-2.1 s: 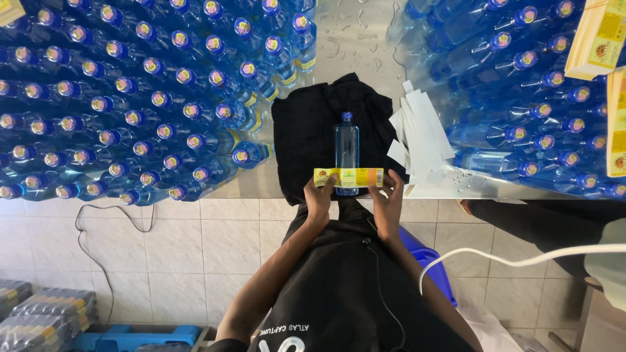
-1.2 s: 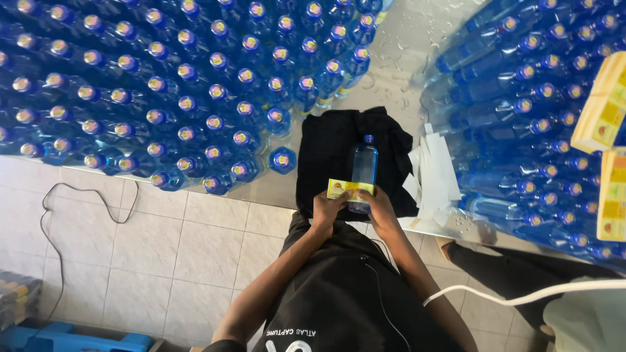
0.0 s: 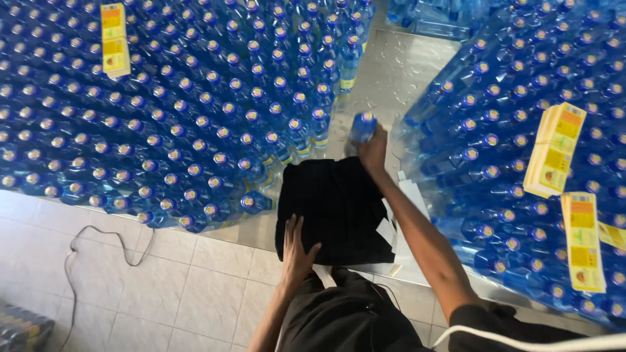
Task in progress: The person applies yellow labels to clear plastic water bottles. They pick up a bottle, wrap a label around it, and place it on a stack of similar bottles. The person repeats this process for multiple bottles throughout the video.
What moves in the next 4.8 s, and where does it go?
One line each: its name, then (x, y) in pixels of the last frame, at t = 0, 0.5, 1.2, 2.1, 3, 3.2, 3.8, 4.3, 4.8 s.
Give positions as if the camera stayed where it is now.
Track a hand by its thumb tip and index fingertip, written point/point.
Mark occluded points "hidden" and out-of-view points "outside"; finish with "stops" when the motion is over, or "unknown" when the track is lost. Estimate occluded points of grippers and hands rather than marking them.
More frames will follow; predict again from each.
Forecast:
clear blue-capped bottle: (363, 132) (351, 83) stops
yellow label: (343, 150) (347, 100) stops
clear blue-capped bottle: hidden hidden hidden (389, 227) (375, 230) stops
yellow label: hidden hidden (591, 244) (584, 236) (395, 226) (363, 225) (353, 230) (389, 241) (406, 251)
left hand: (321, 244)/(302, 216) (329, 206)/(316, 181) (364, 207)/(353, 181) (413, 230)/(391, 216) (376, 205)/(379, 194) (342, 208)/(346, 205) (342, 228)/(345, 222) (385, 236)/(388, 229) (405, 236)/(408, 231)
right hand: (343, 137)/(364, 121) (340, 162)/(349, 145) (385, 226)/(396, 208) (560, 264)/(581, 258) (416, 255)/(419, 245) (384, 256)/(393, 237) (347, 237)/(357, 222) (393, 239)/(396, 230) (414, 235)/(410, 230)

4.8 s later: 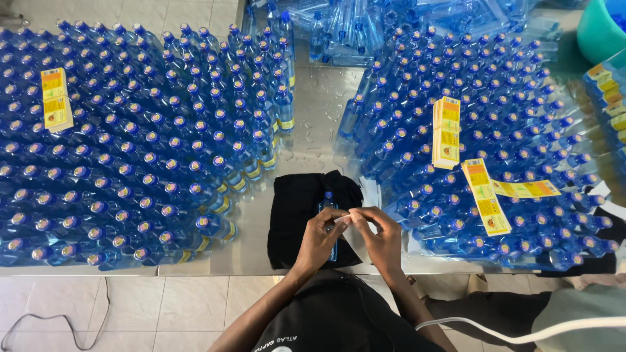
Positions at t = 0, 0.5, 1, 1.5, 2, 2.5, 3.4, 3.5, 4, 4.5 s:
yellow label: (352, 233) (353, 233) (346, 234) (319, 222) (335, 229) (345, 212) (388, 251) (411, 265) (400, 251) (315, 211)
white backing strip: hidden hidden hidden hidden hidden hidden (338, 228) (346, 225) (371, 205) hidden
left hand: (349, 220)/(351, 217) (348, 214)/(351, 210) (346, 213)/(349, 211) (316, 205)/(311, 188) (326, 222)/(317, 204) (342, 243)/(338, 220) (321, 211)/(327, 210) (326, 204)/(331, 202) (351, 203)/(348, 181) (333, 236)/(323, 214)
right hand: (354, 214)/(350, 212) (356, 217)/(358, 209) (359, 215)/(355, 212) (376, 224)/(369, 223) (357, 216)/(352, 218) (349, 228)/(345, 230) (411, 266)/(410, 264) (442, 288)/(438, 285) (420, 259)/(417, 261) (335, 218)/(329, 214)

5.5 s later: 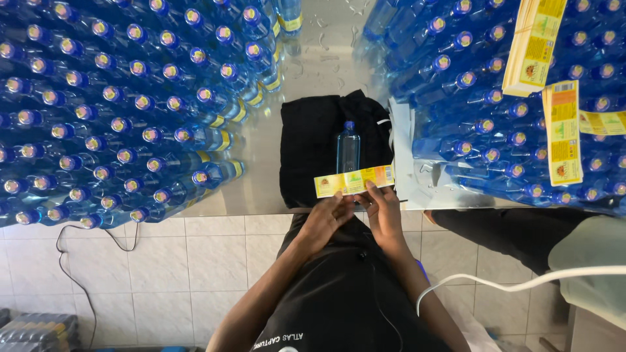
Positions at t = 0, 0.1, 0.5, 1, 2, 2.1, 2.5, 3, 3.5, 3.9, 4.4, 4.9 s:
clear blue-capped bottle: (348, 159) (348, 159) (348, 159) (348, 159) (348, 159) (348, 158) (340, 157) (334, 160) (261, 155) (220, 131) stops
yellow label: (354, 181) (352, 183) (349, 182) (347, 183) (346, 178) (344, 177) (326, 184) (302, 167) hidden hidden hidden hidden
left hand: (339, 194)/(347, 194) (336, 187)/(338, 190) (338, 182)/(333, 187) (337, 182)/(334, 187) (341, 178)/(336, 183) (343, 178)/(337, 183) (333, 185)/(326, 187) (328, 197)/(311, 173) (285, 178)/(254, 156) (295, 188)/(274, 173) (401, 178)/(397, 148) (428, 161)/(414, 130)
right hand: (368, 180)/(368, 179) (368, 182)/(368, 182) (364, 185)/(366, 187) (362, 185)/(365, 189) (361, 188)/(375, 173) (350, 183)/(365, 171) (329, 177)/(331, 165) (310, 185)/(323, 160) (262, 171)/(271, 141) (255, 140)/(263, 110) (543, 164)/(559, 154) (561, 163)/(565, 158)

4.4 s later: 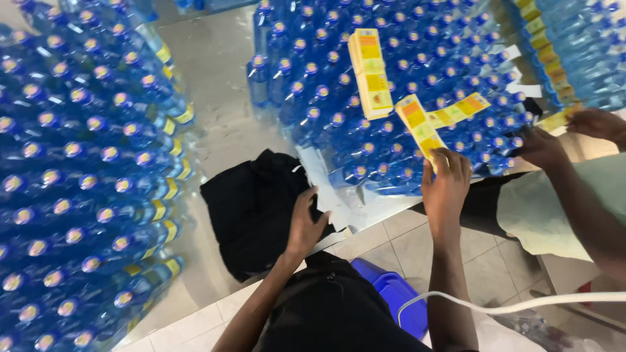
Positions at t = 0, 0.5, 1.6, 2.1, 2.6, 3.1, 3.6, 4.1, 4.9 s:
clear blue-capped bottle: hidden (343, 184) (262, 221) stops
yellow label: (422, 129) (424, 131) (264, 215) (266, 227) (270, 228) (262, 230) (289, 222) (280, 233) (312, 241)
white backing strip: hidden hidden hidden hidden hidden hidden (245, 223) (276, 272) hidden
left hand: (329, 211)/(316, 186) (343, 189)/(321, 168) (228, 219)/(234, 213) (255, 231)/(254, 223) (259, 231)/(259, 225) (261, 230)/(264, 227) (224, 231)/(226, 229) (265, 227)/(265, 218) (297, 215)/(306, 213)
right hand: (424, 161)/(429, 151) (436, 155)/(436, 151) (289, 223)/(286, 207) (261, 234)/(257, 218) (265, 235)/(261, 220) (268, 235)/(263, 223) (312, 225)/(311, 225) (289, 222)/(288, 219) (314, 226)/(309, 221)

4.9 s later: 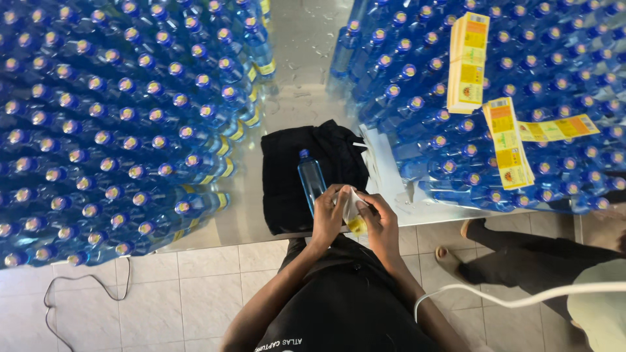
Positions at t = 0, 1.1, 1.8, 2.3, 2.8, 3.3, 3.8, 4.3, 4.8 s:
clear blue-capped bottle: (313, 184) (313, 184) (313, 184) (313, 184) (313, 184) (311, 181) (308, 187) (296, 191) (302, 177)
yellow label: (354, 215) (316, 199) (318, 205) (318, 206) (319, 206) (320, 205) (334, 206) (324, 213) (294, 199)
left hand: (346, 186)/(355, 188) (311, 196)/(312, 195) (307, 208)/(306, 214) (311, 209)/(307, 218) (313, 209)/(307, 219) (314, 210)/(309, 217) (308, 202)/(293, 197) (317, 188)/(298, 182) (301, 226)/(282, 205)
right hand: (360, 202)/(356, 196) (339, 233)/(330, 232) (337, 201)/(342, 198) (337, 200)/(339, 200) (336, 200)/(340, 201) (320, 205)/(339, 198) (327, 218)/(347, 199) (322, 216)/(330, 191) (294, 209)/(300, 177)

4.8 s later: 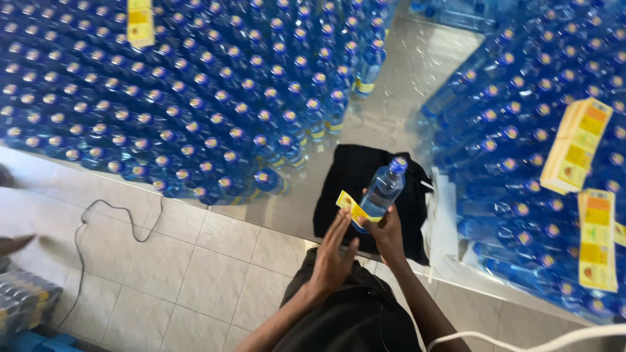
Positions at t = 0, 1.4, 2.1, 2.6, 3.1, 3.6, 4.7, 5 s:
clear blue-capped bottle: hidden hidden (475, 156) (421, 166) (381, 216) stops
yellow label: hidden (602, 238) (592, 234) (564, 237) (405, 212) (396, 212) (405, 221) (425, 210)
left hand: (357, 238)/(349, 212) (380, 210)/(382, 196) (460, 166)/(461, 134) (406, 159)/(385, 140) (376, 190)/(368, 182) (365, 193)/(365, 186) (400, 214)/(400, 213) (368, 195)/(371, 194)
right hand: (354, 220)/(369, 194) (488, 242)/(490, 233) (583, 269)/(587, 265) (558, 273)/(568, 267) (423, 231)/(426, 217) (412, 229)/(426, 215) (409, 214)/(403, 209) (443, 225)/(439, 226)

